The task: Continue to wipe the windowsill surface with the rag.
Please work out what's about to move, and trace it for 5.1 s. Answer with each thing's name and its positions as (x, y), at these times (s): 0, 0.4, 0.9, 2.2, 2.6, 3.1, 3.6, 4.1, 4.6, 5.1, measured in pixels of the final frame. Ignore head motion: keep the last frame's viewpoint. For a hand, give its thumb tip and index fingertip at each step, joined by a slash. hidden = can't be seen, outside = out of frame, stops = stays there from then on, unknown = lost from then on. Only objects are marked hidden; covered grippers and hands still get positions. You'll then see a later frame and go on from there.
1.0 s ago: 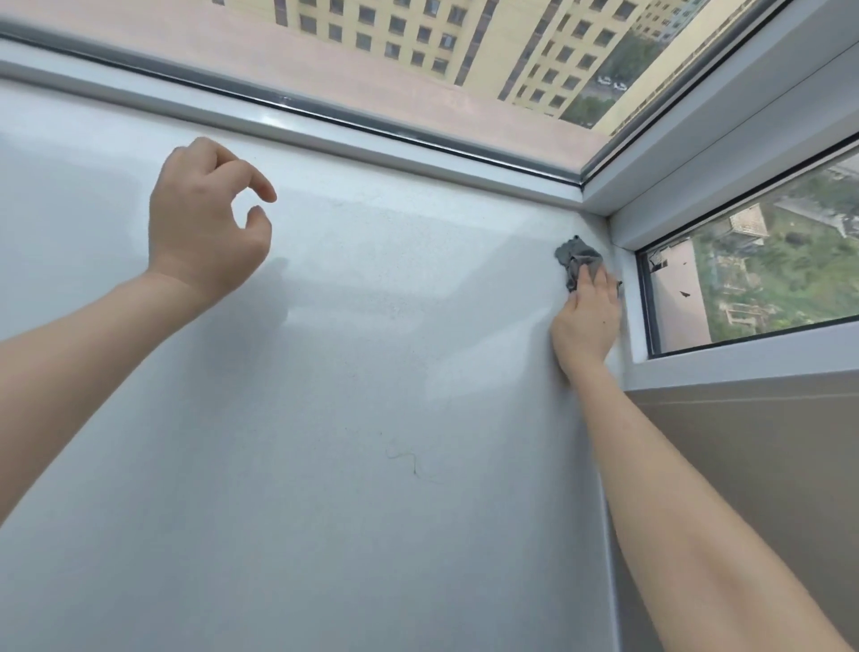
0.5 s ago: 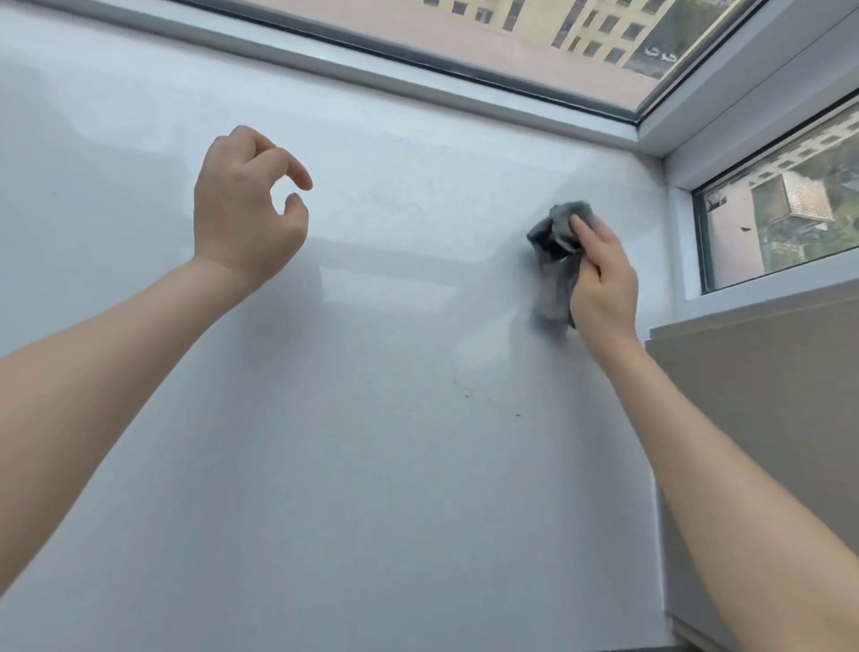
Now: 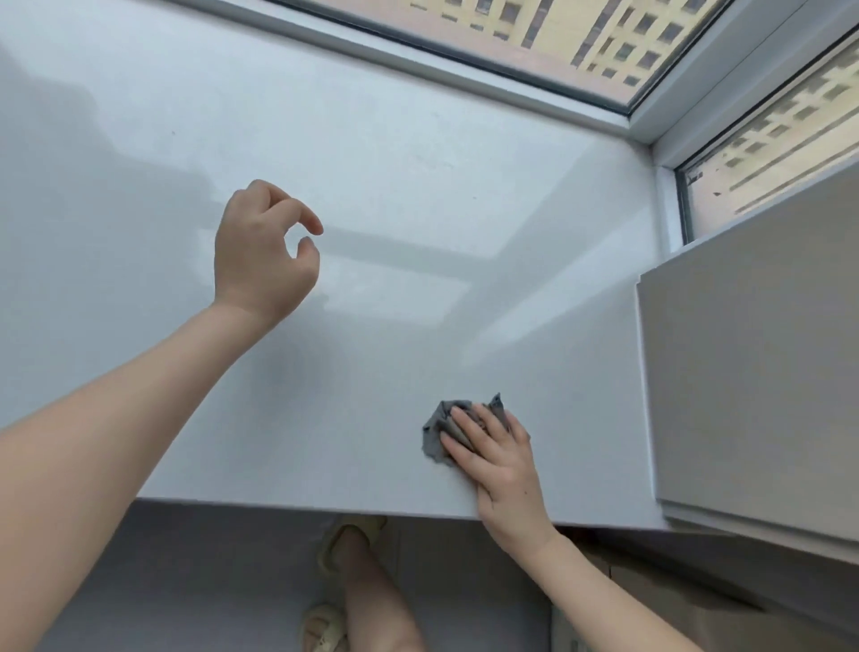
gray cleaning rag: (459, 428) (559, 417) (290, 517) (363, 100) (568, 127) (642, 143) (653, 145) (639, 219) (611, 296) (636, 437)
left hand: (298, 238)/(313, 229) (237, 346)/(259, 330) (241, 366)/(262, 350) (319, 80)/(331, 77) (351, 93)/(367, 94) (398, 132)/(410, 135) (443, 148)/(451, 150) (442, 159)/(459, 161) (436, 189)/(457, 190) (406, 258)/(434, 258)
right hand: (472, 452)/(438, 428) (579, 409)/(570, 374) (344, 532)/(287, 497) (397, 119)/(373, 108) (581, 154)/(570, 124) (647, 159)/(652, 141) (635, 169)/(635, 139) (649, 185)/(646, 181) (623, 263)/(614, 264) (604, 494)/(613, 459)

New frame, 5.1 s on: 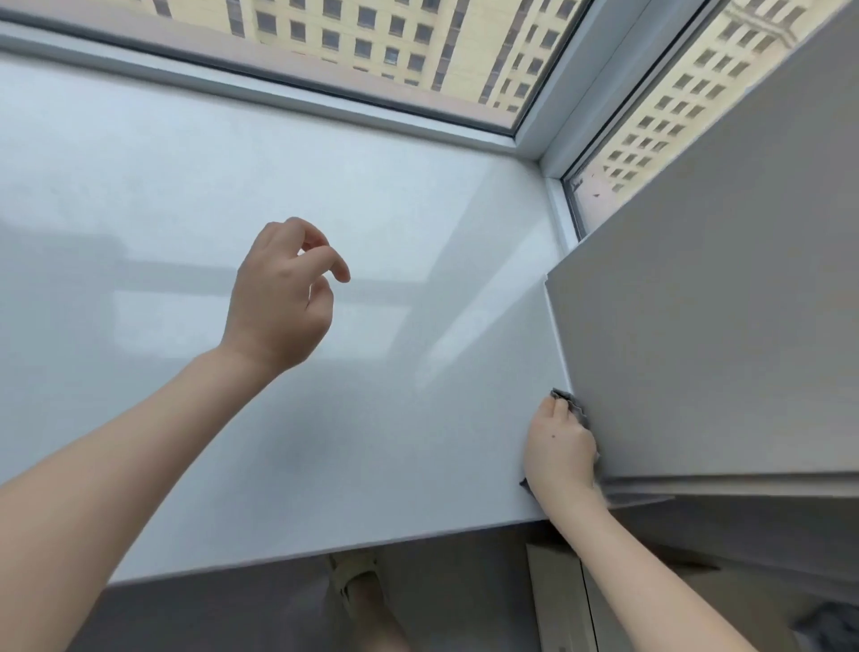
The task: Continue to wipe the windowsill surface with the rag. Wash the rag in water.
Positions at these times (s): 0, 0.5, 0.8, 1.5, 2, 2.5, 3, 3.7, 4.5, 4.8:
gray cleaning rag: (566, 423) (549, 483) (505, 470) (432, 405) (29, 523) outside hidden hidden hidden hidden
left hand: (306, 282)/(336, 279) (244, 364)/(278, 356) (215, 388)/(239, 380) outside outside outside unknown
right hand: (547, 485)/(550, 449) (601, 458)/(576, 429) (504, 444)/(530, 405) (447, 370)/(484, 353) outside/(19, 416) outside unknown

